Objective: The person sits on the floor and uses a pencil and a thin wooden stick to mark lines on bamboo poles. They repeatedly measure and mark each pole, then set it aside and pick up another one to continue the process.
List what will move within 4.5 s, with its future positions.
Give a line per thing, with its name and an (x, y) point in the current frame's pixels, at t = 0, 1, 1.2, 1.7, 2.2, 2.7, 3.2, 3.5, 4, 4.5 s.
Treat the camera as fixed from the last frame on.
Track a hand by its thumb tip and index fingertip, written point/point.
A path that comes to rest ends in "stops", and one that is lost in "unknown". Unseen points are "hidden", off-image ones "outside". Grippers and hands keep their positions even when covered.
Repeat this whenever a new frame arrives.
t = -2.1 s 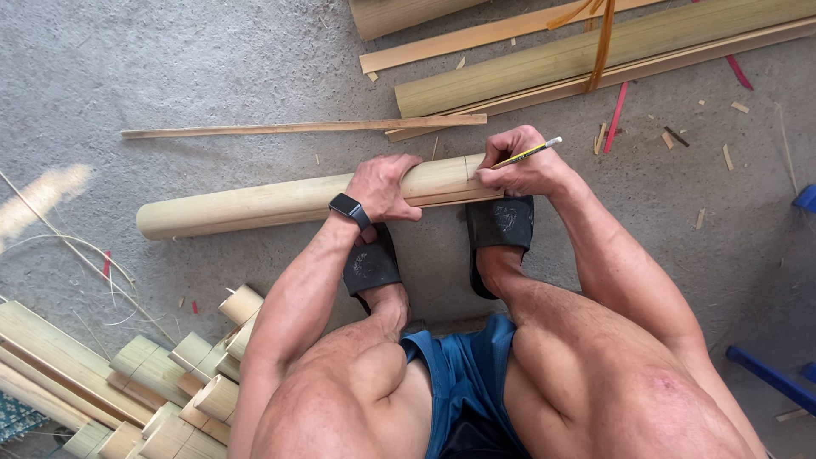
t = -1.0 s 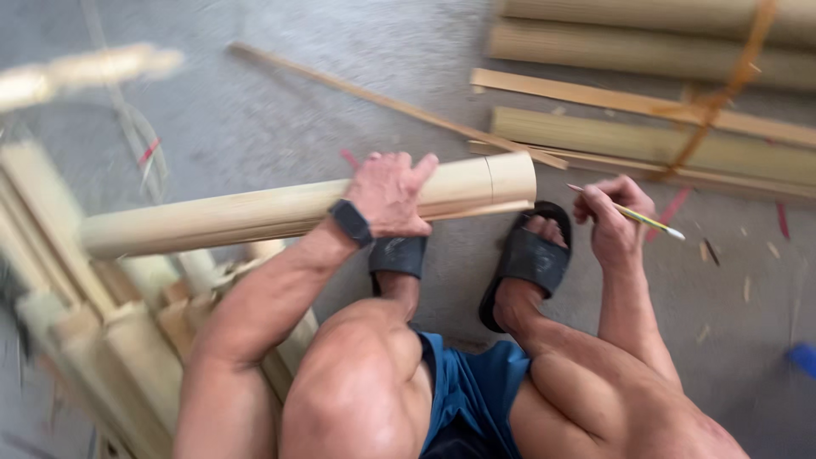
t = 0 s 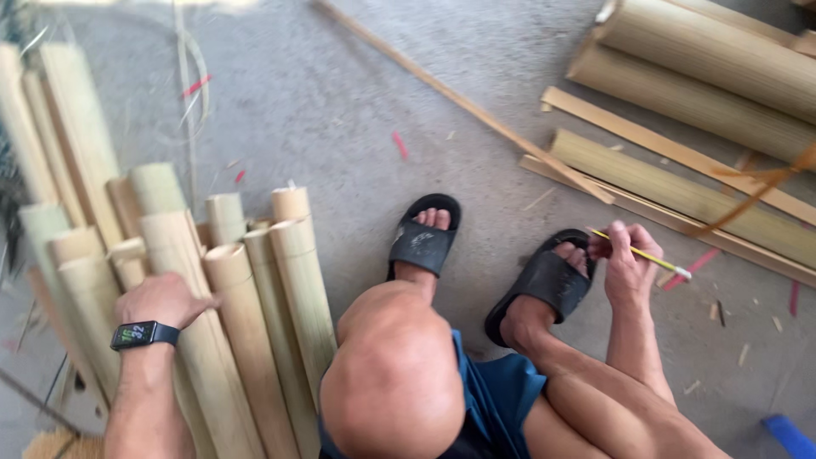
yellow and black pencil: (640, 252) (682, 255) (726, 265) (733, 222) (694, 149) (684, 153) (699, 142) (674, 133) (660, 195) (668, 233)
thin wooden measuring stick: (462, 102) (516, 148) (550, 155) (493, 187) (465, 151) (469, 138) (457, 129) (454, 128) (455, 149) (427, 154)
pale cream bamboo pole: (204, 338) (220, 259) stops
greenish split bamboo pole: (695, 200) (627, 164) (519, 117) (448, 133) (460, 137) (467, 144) (448, 145) (443, 142) (434, 162) (405, 164)
left hand: (219, 295)/(186, 292) (483, 119)/(491, 95) (388, 94)/(389, 68) (298, 117)/(280, 99) (294, 120)/(285, 110) (293, 121)/(281, 114) (282, 122)/(275, 116) (279, 122)/(271, 115) (365, 106)/(345, 68) (463, 189)/(484, 171)
right hand: (616, 225)/(605, 234) (648, 243)/(640, 249) (703, 245)/(680, 247) (702, 203)/(682, 212) (659, 136)/(648, 151) (648, 141)/(640, 155) (649, 139)/(653, 140) (644, 131)/(639, 139) (628, 192)/(624, 201) (638, 216)/(622, 224)

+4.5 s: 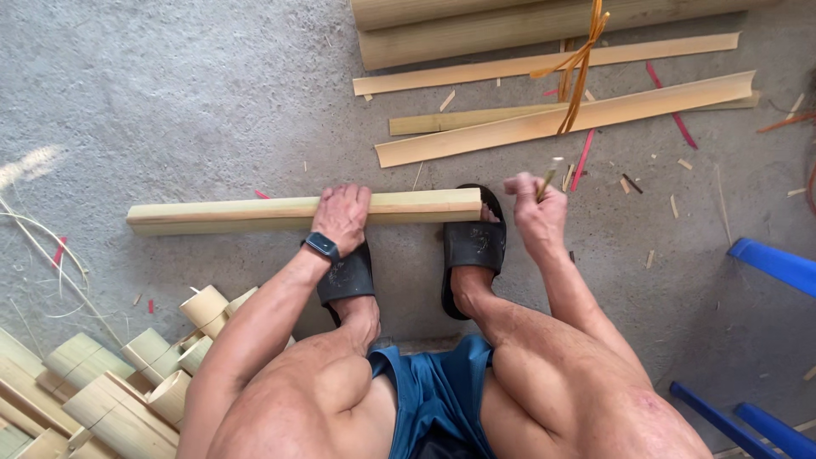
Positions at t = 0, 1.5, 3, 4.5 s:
yellow and black pencil: (547, 182) (496, 179) (498, 190) (500, 189)
thin wooden measuring stick: (303, 208) (295, 211) (286, 173) (286, 173)
left hand: (354, 223)/(363, 198) (358, 216)/(363, 191) (385, 223)/(391, 192) (397, 213)/(389, 193)
right hand: (512, 179)/(506, 191) (458, 192)/(462, 194) (462, 203)/(471, 204) (462, 192)/(468, 194)

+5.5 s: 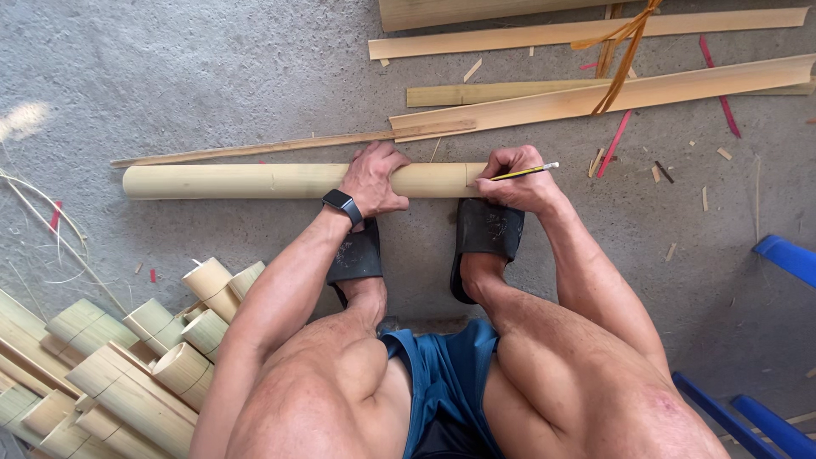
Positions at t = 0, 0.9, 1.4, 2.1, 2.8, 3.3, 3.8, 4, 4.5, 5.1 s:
yellow and black pencil: (516, 173) (547, 184) (548, 198) (552, 205) (548, 213) (550, 212) (546, 217) (557, 224) (519, 199) (520, 196)
greenish split bamboo pole: (306, 181) (311, 187) (315, 200) (316, 206) (314, 204) (316, 204) (313, 206) stops
left hand: (402, 199)/(406, 167) (401, 196)/(401, 177) (432, 235)/(407, 213) (429, 223)/(421, 177) (422, 225)/(423, 178) (417, 202)/(423, 173) (416, 199)/(417, 183) stops
right hand: (480, 182)/(487, 186) (501, 171)/(505, 162) (497, 185)/(507, 179) (496, 192)/(507, 189) (499, 194)/(507, 192) (499, 192)/(510, 191) (502, 194)/(510, 194) (505, 195)/(504, 191) (474, 201)/(481, 201) (475, 200)/(483, 202)

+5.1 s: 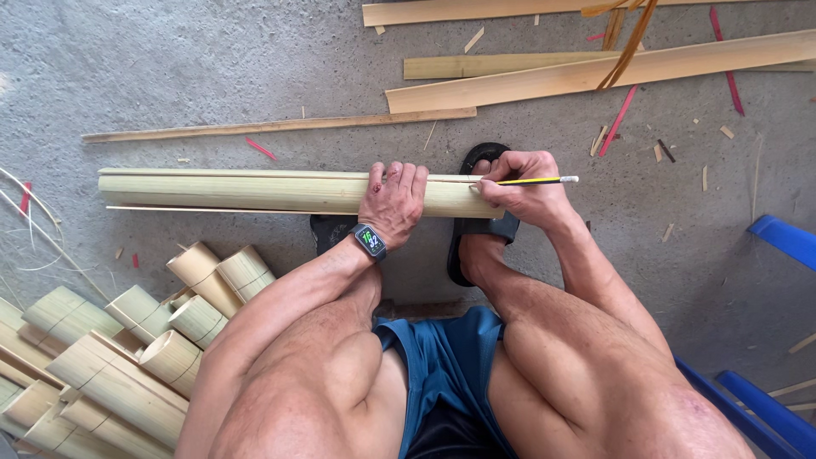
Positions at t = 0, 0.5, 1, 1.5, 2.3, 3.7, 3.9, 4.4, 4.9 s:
yellow and black pencil: (528, 181) (527, 187) (520, 193) (586, 179) (551, 172) (448, 172) (487, 183) (629, 164) (632, 116)
thin wooden measuring stick: (279, 125) (279, 125) (279, 125) (279, 125) (279, 125) (321, 136) (317, 164) (393, 276) (329, 120)
greenish split bamboo pole: (301, 193) (298, 187) (293, 179) (154, 257) outside hidden hidden hidden outside
tan bamboo pole with dark streaks: hidden hidden hidden hidden hidden (434, 81) (342, 130) (337, 127) (349, 138)
left hand: (417, 187)/(418, 166) (415, 202)/(418, 167) (408, 197)/(414, 164) (337, 177)/(326, 142) (154, 397)/(85, 435) (203, 145)/(190, 111) (161, 200)/(142, 167) (179, 171)/(133, 137) (144, 182)/(115, 165)
right hand: (479, 185)/(488, 187) (481, 194)/(490, 195) (480, 200)/(485, 194) (539, 157)/(546, 165) (510, 148)/(508, 160) (474, 166)/(462, 151) (497, 193)/(485, 179) (588, 166)/(583, 169) (577, 114)/(573, 119)

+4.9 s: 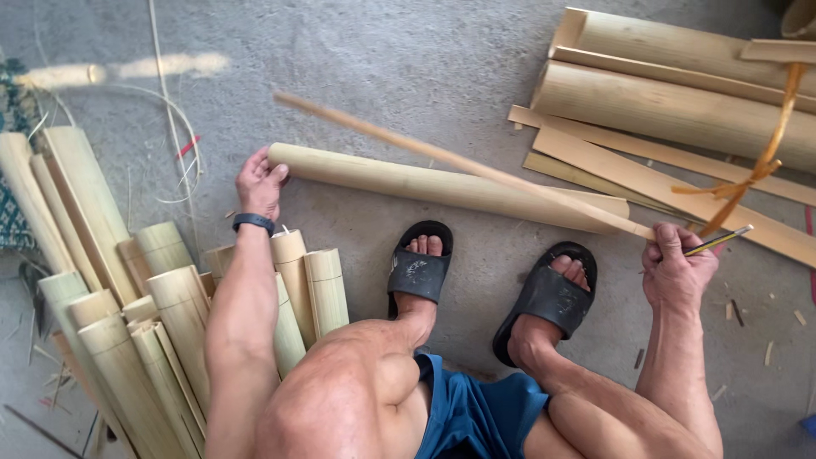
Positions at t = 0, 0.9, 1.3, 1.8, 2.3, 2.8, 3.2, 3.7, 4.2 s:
yellow and black pencil: (717, 241) (676, 213) (658, 219) (633, 262) (620, 256) (600, 260) (600, 261) (605, 264) (605, 254)
thin wooden measuring stick: (465, 164) (436, 179) (433, 188) (433, 208) (404, 204) (401, 204) (402, 203) (398, 169) (410, 157)
tan bamboo pole with dark streaks: (446, 187) (435, 188) (434, 191) (428, 210) (407, 199) (404, 197) (405, 196) (408, 193) (408, 202)
left hand: (284, 167)/(269, 148) (269, 157)/(259, 157) (265, 163)/(255, 160) (472, 233)/(495, 198) (458, 222)/(473, 199) (455, 219)/(471, 200) (453, 221)/(472, 199) (479, 196)/(481, 174) (481, 245)/(502, 209)
right hand: (665, 226)/(660, 229) (626, 207)/(635, 206) (618, 218)/(621, 220) (599, 259)/(601, 261) (585, 243)/(575, 250) (567, 245)/(573, 246) (565, 254)/(571, 253) (571, 251)/(578, 250) (571, 243)/(576, 245)

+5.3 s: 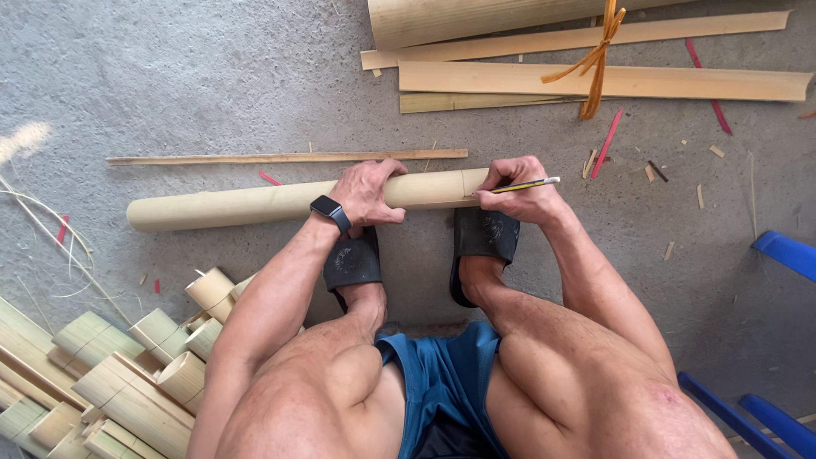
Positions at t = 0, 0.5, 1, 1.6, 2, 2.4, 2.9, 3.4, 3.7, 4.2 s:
yellow and black pencil: (518, 186) (522, 196) (518, 189) (517, 182) (520, 176) (518, 179) (512, 191) (562, 157) (549, 113) (512, 99)
tan bamboo pole with dark streaks: (306, 201) (306, 201) (303, 202) (300, 196) (301, 194) (299, 190) (301, 185) (222, 228) (70, 342) outside
wide bamboo slat: (603, 80) (603, 80) (603, 80) (603, 80) (603, 80) (603, 80) (603, 80) (603, 80) (603, 80) (567, 98)
left hand: (398, 209)/(401, 170) (405, 215)/(404, 172) (405, 211)/(404, 178) (404, 206)/(405, 169) (402, 208)/(408, 167) (405, 208)/(409, 165) (403, 202)/(409, 163) (353, 208)/(352, 147) (117, 326)/(41, 312) outside
right hand: (480, 196)/(487, 194) (483, 197)/(489, 195) (480, 196)/(486, 193) (478, 188)/(486, 188) (481, 181)/(488, 182) (481, 188)/(486, 188) (477, 199)/(487, 196) (528, 139)/(530, 150) (537, 104)/(537, 104) (516, 111)/(511, 93)

